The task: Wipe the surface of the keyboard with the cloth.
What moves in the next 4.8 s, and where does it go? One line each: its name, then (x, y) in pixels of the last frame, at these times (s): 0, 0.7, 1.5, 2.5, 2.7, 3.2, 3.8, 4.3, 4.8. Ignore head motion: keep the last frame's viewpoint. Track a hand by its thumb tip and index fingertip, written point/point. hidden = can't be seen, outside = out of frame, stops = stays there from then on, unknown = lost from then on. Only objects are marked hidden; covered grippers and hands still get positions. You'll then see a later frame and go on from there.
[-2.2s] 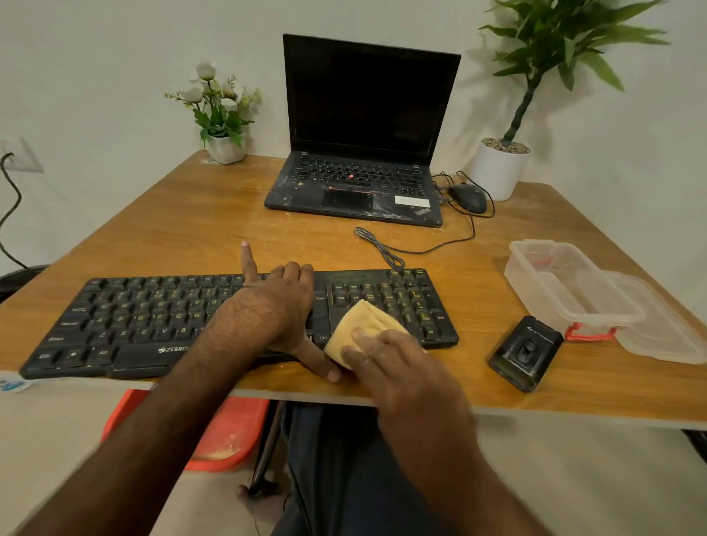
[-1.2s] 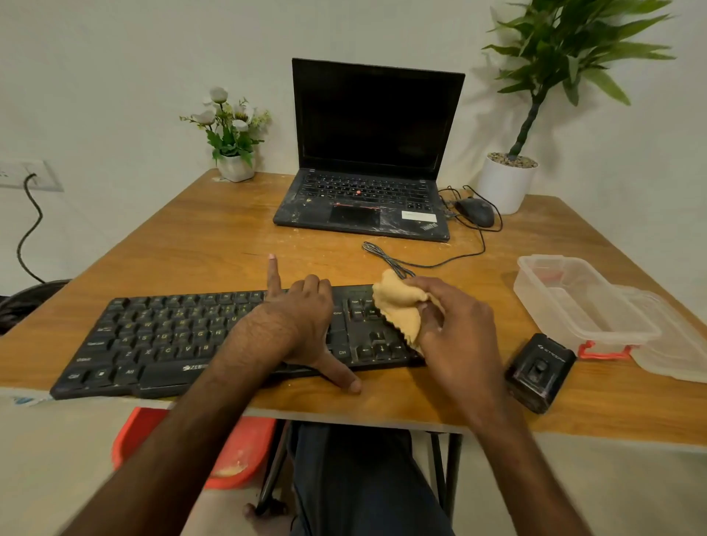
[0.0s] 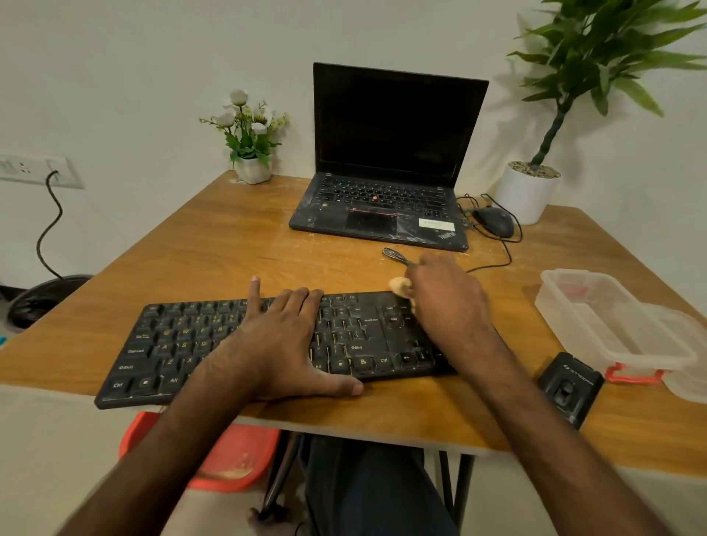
yellow cloth: (404, 288) (383, 294) (372, 316) (370, 321) (363, 339) (380, 331) (412, 336) (388, 375) (375, 361)
left hand: (359, 385)/(320, 284) (363, 389)/(321, 286) (364, 388)/(321, 286) (363, 391)/(322, 286) (361, 389)/(322, 286) (359, 389)/(321, 286) (360, 390)/(322, 285) (353, 396)/(321, 287) (344, 401)/(325, 281)
right hand: (403, 288)/(401, 268) (386, 304)/(375, 289) (377, 332)/(357, 308) (380, 345)/(363, 321) (385, 371)/(351, 353) (401, 363)/(373, 339) (431, 374)/(412, 334) (400, 412)/(380, 378) (387, 395)/(364, 374)

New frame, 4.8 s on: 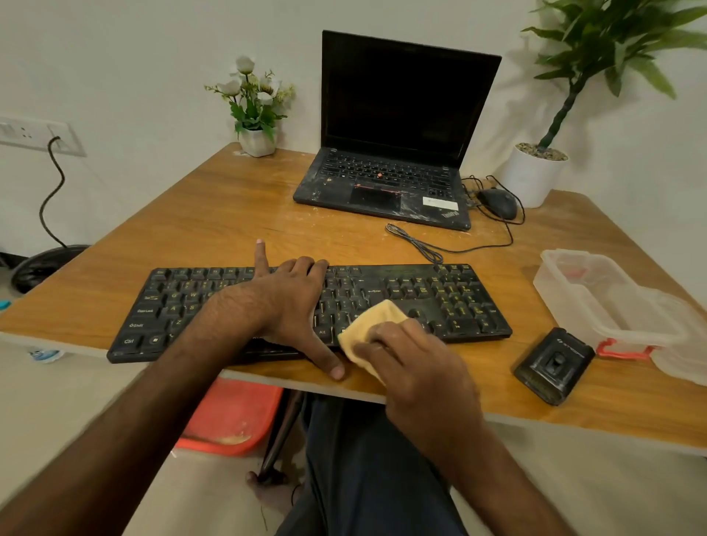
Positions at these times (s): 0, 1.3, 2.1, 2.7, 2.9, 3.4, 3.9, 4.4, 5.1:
black computer keyboard: (312, 308) (314, 309) (311, 309) (312, 312) (313, 312) (312, 311) (326, 310) (331, 306) (335, 307)
yellow cloth: (372, 334) (370, 276) (338, 310) (344, 294) (352, 277) (367, 272) (381, 269) (386, 266) (309, 272)
left hand: (340, 371)/(326, 257) (343, 370)/(325, 257) (338, 369)/(320, 258) (338, 372)/(320, 258) (338, 372)/(320, 258) (339, 371)/(322, 258) (369, 357)/(333, 257) (322, 354)/(287, 257) (322, 362)/(291, 263)
right hand: (383, 367)/(361, 345) (368, 264)/(369, 248) (344, 323)/(325, 304) (360, 304)/(341, 285) (367, 289)/(351, 270) (372, 275)/(363, 255) (394, 276)/(386, 250) (392, 271)/(389, 240) (322, 280)/(305, 256)

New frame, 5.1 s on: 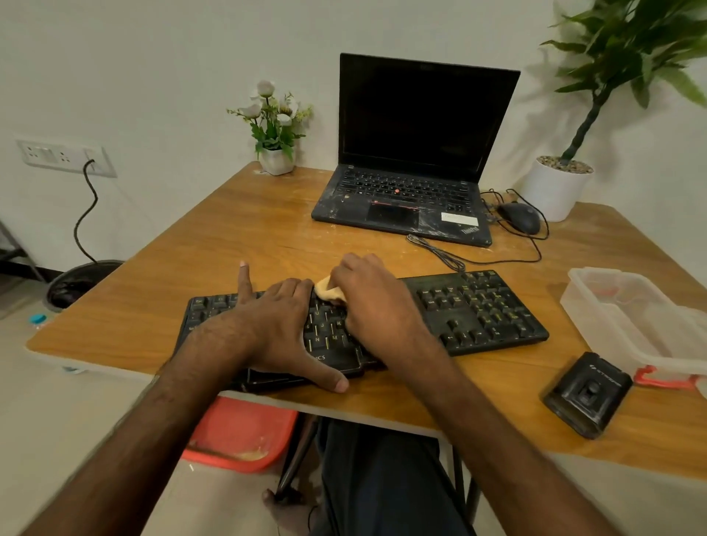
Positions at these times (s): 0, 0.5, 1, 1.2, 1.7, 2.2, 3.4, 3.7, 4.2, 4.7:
black computer keyboard: (356, 325) (353, 328) (354, 328) (354, 328) (354, 328) (352, 329) (403, 319) (409, 318) stops
yellow cloth: (329, 290) (347, 289) (345, 290) (408, 281) (375, 282) (395, 278) (398, 278) (403, 276) (408, 274) (395, 278)
left hand: (343, 382)/(311, 279) (341, 386)/(308, 281) (340, 387)/(307, 280) (341, 387)/(306, 280) (346, 387)/(310, 280) (346, 385)/(309, 280) (407, 370)/(359, 268) (323, 377)/(292, 265) (327, 385)/(298, 272) (325, 384)/(295, 275)
right hand: (342, 297)/(325, 273) (354, 296)/(341, 272) (351, 297)/(336, 276) (410, 285)/(408, 265) (384, 282)/(381, 260) (393, 276)/(398, 263) (403, 285)/(394, 262) (407, 281)/(404, 259) (412, 279)/(407, 258) (401, 282)/(393, 264)

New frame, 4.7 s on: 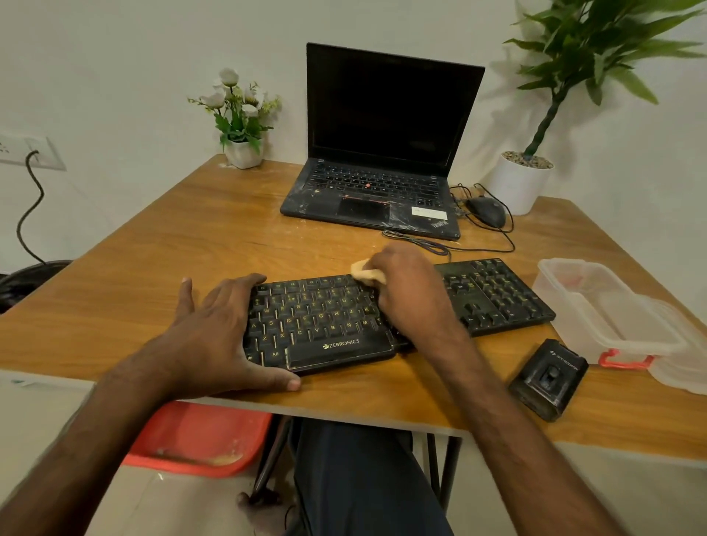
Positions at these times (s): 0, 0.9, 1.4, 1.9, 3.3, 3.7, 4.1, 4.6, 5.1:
yellow cloth: (367, 272) (299, 278) (308, 279) (320, 280) (326, 275) (246, 294) (246, 297) (256, 295) (216, 304)
left hand: (297, 380)/(264, 271) (270, 392)/(248, 274) (268, 392)/(245, 275) (266, 393)/(244, 277) (248, 401)/(225, 266) (253, 404)/(226, 273) (253, 405)/(227, 277) (251, 403)/(230, 287) (252, 400)/(219, 278)
right hand: (373, 276)/(365, 258) (308, 283)/(293, 261) (314, 287)/(299, 266) (324, 286)/(312, 266) (326, 279)/(326, 253) (255, 305)/(234, 277) (257, 311)/(237, 277) (266, 307)/(249, 277) (229, 308)/(201, 281)

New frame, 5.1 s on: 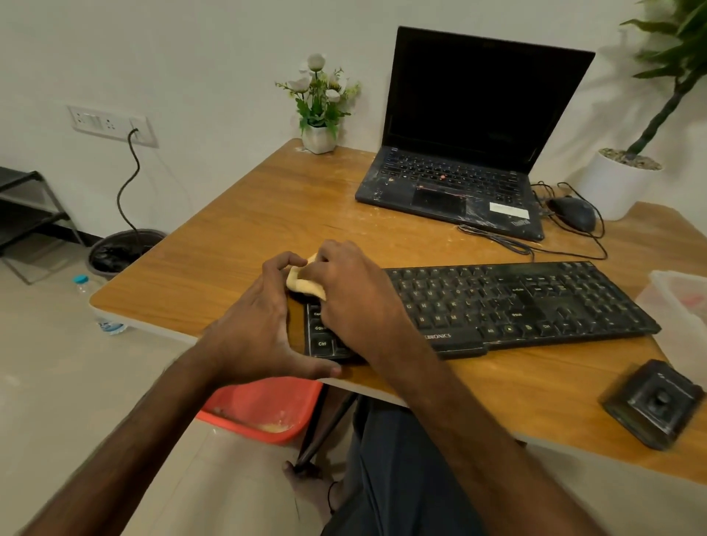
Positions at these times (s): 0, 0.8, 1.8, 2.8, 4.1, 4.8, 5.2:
yellow cloth: (305, 281) (424, 268) (465, 286) (440, 306) (431, 318) (478, 293) (464, 291)
left hand: (339, 375)/(311, 256) (338, 376)/(311, 266) (367, 376)/(345, 244) (364, 376)/(347, 261) (362, 377)/(344, 265) stops
right hand: (317, 286)/(293, 258) (429, 273)/(416, 249) (471, 296)/(450, 266) (453, 338)/(432, 309) (457, 358)/(429, 327) (487, 319)/(473, 288) (475, 312)/(458, 284)

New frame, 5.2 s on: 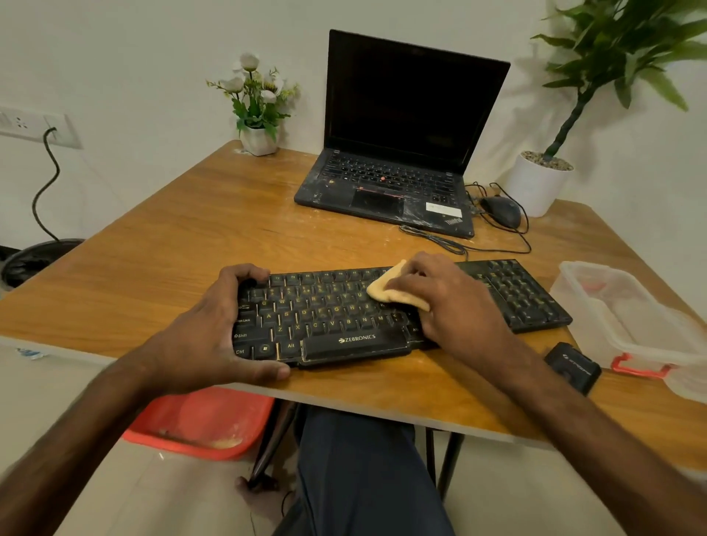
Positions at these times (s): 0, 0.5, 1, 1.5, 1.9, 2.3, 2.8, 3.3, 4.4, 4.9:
yellow cloth: (393, 287) (378, 295) (408, 329) (411, 312) (308, 341) (382, 332) (283, 344) (262, 352) (336, 316) (395, 310)
left hand: (285, 382)/(270, 273) (283, 384)/(267, 275) (283, 379)/(268, 274) (283, 378)/(267, 273) (282, 375)/(266, 275) (244, 402)/(256, 270) (260, 395)/(254, 272) (258, 400)/(253, 271) (267, 400)/(257, 269) (264, 399)/(257, 270)
right hand: (403, 307)/(387, 281) (384, 312)/(369, 283) (405, 382)/(406, 329) (414, 354)/(407, 308) (300, 407)/(303, 354) (376, 397)/(381, 339) (294, 396)/(287, 363) (278, 400)/(262, 364) (335, 353)/(339, 319) (402, 313)/(398, 270)

